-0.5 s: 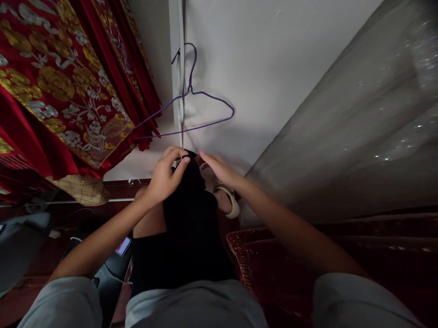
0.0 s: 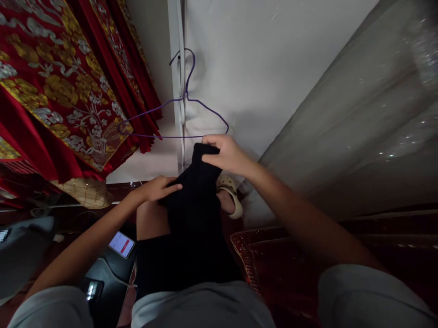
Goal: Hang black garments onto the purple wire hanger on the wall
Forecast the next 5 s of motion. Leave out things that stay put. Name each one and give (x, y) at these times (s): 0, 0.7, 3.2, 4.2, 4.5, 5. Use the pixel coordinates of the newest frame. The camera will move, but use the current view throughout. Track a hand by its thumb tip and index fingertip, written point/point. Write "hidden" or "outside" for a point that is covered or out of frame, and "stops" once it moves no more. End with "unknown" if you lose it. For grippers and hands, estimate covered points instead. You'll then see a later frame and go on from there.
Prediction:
black garment: (195, 193) (188, 177) (213, 164) (173, 194) (187, 169) (197, 167)
purple wire hanger: (185, 99) (185, 99) (198, 91) (137, 145) (156, 83) (180, 91)
left hand: (182, 184)/(177, 191) (157, 177)/(151, 183) (170, 110)/(171, 105) (136, 149)/(133, 141) (144, 145)/(149, 135) (183, 182)/(179, 183)
right hand: (201, 159)/(206, 155) (197, 117)/(200, 128) (264, 113)/(264, 123) (205, 155)/(206, 164) (229, 83)/(231, 97) (255, 110)/(253, 118)

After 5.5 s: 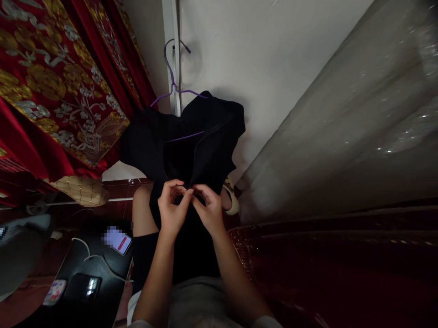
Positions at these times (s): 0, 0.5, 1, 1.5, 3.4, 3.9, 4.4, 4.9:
black garment: (192, 166) (193, 169) (201, 162) (184, 166) (198, 162) (185, 167) (186, 201) (185, 199)
left hand: (190, 190)/(183, 183) (191, 192)/(192, 190) (177, 109)/(176, 112) (177, 127)/(179, 128) (186, 156)/(192, 150) (167, 118)/(162, 108) (149, 160)/(138, 171) (168, 164)/(171, 159)
right hand: (188, 195)/(189, 192) (192, 196)/(194, 199) (189, 214)/(196, 218) (178, 129)/(179, 125) (308, 91)/(296, 99) (210, 151)/(212, 155) (192, 162)/(195, 160) (176, 173)/(178, 165)

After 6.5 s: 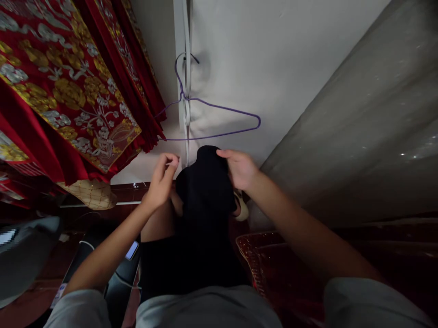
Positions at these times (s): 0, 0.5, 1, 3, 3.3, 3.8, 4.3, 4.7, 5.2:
black garment: (204, 196) (209, 189) (202, 183) (204, 173) (175, 209) (186, 176) (193, 168) (198, 166) (201, 170)
purple wire hanger: (184, 99) (184, 99) (184, 99) (148, 111) (155, 142) (227, 93) (198, 93) (200, 97) (200, 97)
left hand: (178, 162)/(181, 164) (178, 189)/(172, 189) (149, 169)/(149, 177) (153, 112)/(153, 121) (182, 141)/(160, 153) (110, 146)/(113, 142) (188, 177)/(188, 169) (191, 187)/(189, 178) (200, 200)/(190, 184)
right hand: (208, 157)/(202, 161) (222, 150)/(220, 146) (212, 134)/(218, 137) (245, 128)/(225, 136) (197, 171)/(199, 131) (239, 147)/(251, 114) (237, 145)/(243, 105) (202, 184)/(202, 191) (205, 200)/(205, 199)

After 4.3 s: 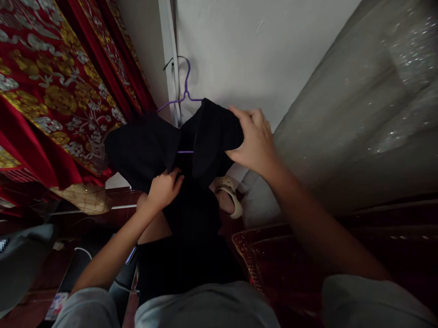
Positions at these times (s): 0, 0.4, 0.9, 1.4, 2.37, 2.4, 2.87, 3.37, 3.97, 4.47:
black garment: (186, 169) (190, 166) (193, 170) (198, 166) (186, 164) (186, 164) (191, 171) (187, 170) (196, 199) (204, 188)
left hand: (182, 177)/(181, 170) (184, 186)/(182, 178) (192, 198)/(182, 183) (198, 197)/(187, 186) (190, 198)/(187, 196) (190, 198)/(188, 196) (193, 126)/(191, 124) (132, 139)/(139, 143) (190, 148)/(190, 149) (181, 186)/(179, 184)
right hand: (226, 145)/(229, 107) (195, 184)/(196, 190) (197, 198)/(198, 198) (205, 195)/(205, 199) (190, 125)/(198, 136) (190, 119)/(198, 131) (192, 123)/(197, 135) (186, 160)/(188, 164) (187, 175)/(185, 164) (197, 134)/(188, 131)

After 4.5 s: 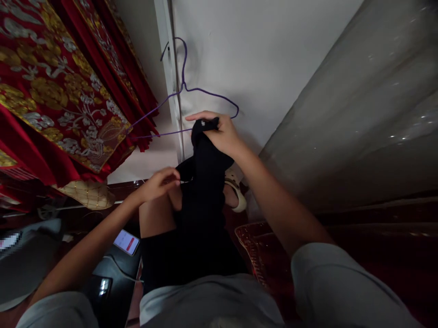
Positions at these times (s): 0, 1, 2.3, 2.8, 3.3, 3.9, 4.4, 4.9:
black garment: (204, 182) (195, 182) (212, 156) (211, 155) (221, 146) (172, 207) (187, 166) (194, 161)
purple wire hanger: (184, 88) (184, 88) (178, 87) (182, 85) (201, 37) (128, 168) (137, 69) (156, 81)
left hand: (180, 180)/(179, 178) (140, 170)/(135, 175) (158, 115)/(163, 108) (141, 124)/(144, 120) (166, 82)/(166, 70) (132, 177)/(137, 182) (130, 140)/(129, 118) (187, 186)/(184, 178)
right hand: (196, 126)/(186, 123) (201, 140)/(212, 142) unknown

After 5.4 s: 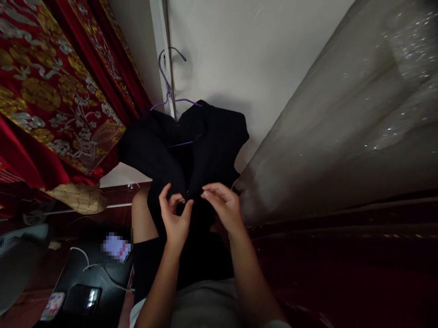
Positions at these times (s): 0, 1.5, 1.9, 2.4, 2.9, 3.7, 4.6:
black garment: (192, 166) (179, 155) (180, 168) (177, 171) (182, 169) (186, 201) (180, 180)
left hand: (192, 198)/(173, 184) (186, 174)/(185, 163) (181, 121)/(182, 125) (173, 109)/(172, 114) (126, 163)/(131, 171) (182, 164)/(186, 168) (142, 176)/(138, 176)
right hand: (200, 194)/(200, 192) (179, 114)/(182, 121) (185, 122)/(187, 131) (169, 123)/(178, 133) (192, 177)/(192, 180) (195, 173)/(187, 176) (188, 130)/(190, 136)

